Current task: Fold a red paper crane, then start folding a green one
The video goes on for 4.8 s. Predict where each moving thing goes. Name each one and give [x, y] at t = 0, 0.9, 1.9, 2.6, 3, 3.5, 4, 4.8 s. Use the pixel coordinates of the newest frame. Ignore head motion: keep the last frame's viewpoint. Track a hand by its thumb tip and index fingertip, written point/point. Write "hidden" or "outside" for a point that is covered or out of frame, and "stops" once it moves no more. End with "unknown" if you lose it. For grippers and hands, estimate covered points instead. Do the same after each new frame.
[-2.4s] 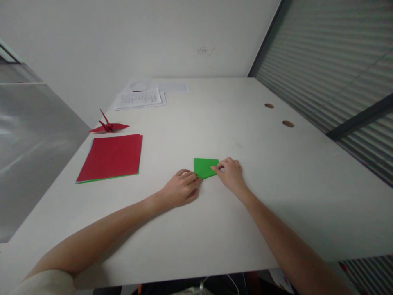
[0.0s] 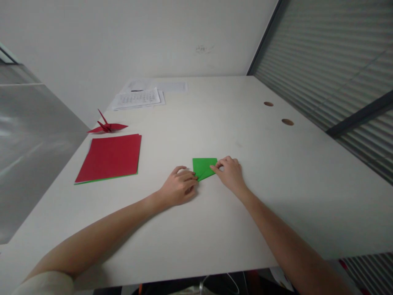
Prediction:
left hand: [194, 187]/[199, 186] [196, 190]/[201, 185] [194, 187]/[200, 184] [198, 190]/[204, 179] [202, 195]/[207, 177] [201, 195]/[207, 177] [201, 195]/[207, 177] [202, 199]/[206, 177]

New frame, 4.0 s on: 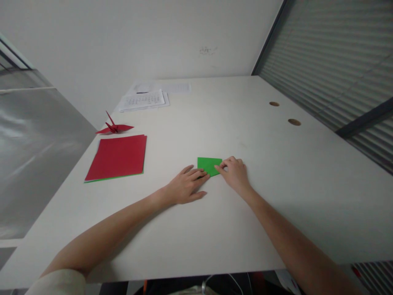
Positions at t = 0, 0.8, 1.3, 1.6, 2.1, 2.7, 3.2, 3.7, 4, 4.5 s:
folded green origami paper: [209, 167] [209, 167] [209, 167] [209, 166] [209, 166] [208, 166] [209, 166] [208, 167] [209, 170] [205, 174]
right hand: [217, 164]/[220, 169] [216, 166]/[221, 170] [216, 166]/[220, 170] [216, 167]/[220, 169] [219, 168]/[224, 166] [222, 167]/[222, 165] [220, 172]/[211, 173] [224, 171]/[217, 174] [223, 171]/[216, 174] [211, 189]/[206, 188]

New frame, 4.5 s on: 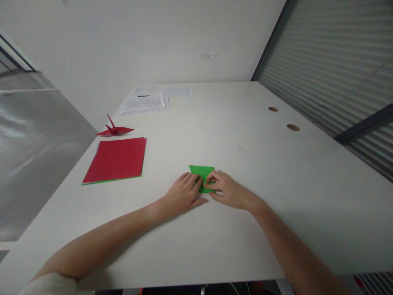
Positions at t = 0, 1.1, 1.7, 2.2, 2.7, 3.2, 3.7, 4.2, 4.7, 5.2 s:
left hand: [210, 203]/[206, 184] [199, 192]/[200, 191] [199, 191]/[198, 193] [202, 195]/[198, 193] [199, 188]/[200, 188] [202, 190]/[204, 181] [200, 186]/[205, 179] [201, 190]/[204, 179] [196, 185]/[200, 180] [195, 185]/[200, 174]
right hand: [209, 193]/[204, 193] [208, 181]/[205, 174] [202, 176]/[195, 172] [202, 173]/[194, 168] [207, 179]/[205, 170] [212, 174]/[214, 171] [209, 175]/[205, 171] [211, 178]/[209, 176] [208, 185]/[199, 184] [206, 186]/[196, 179]

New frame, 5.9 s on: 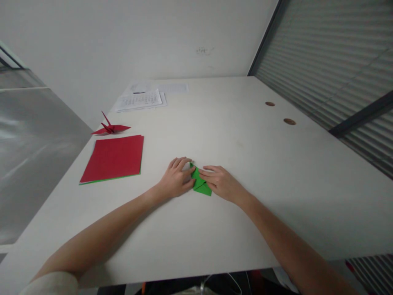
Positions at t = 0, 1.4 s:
left hand: [194, 180]/[197, 169] [202, 190]/[203, 183]

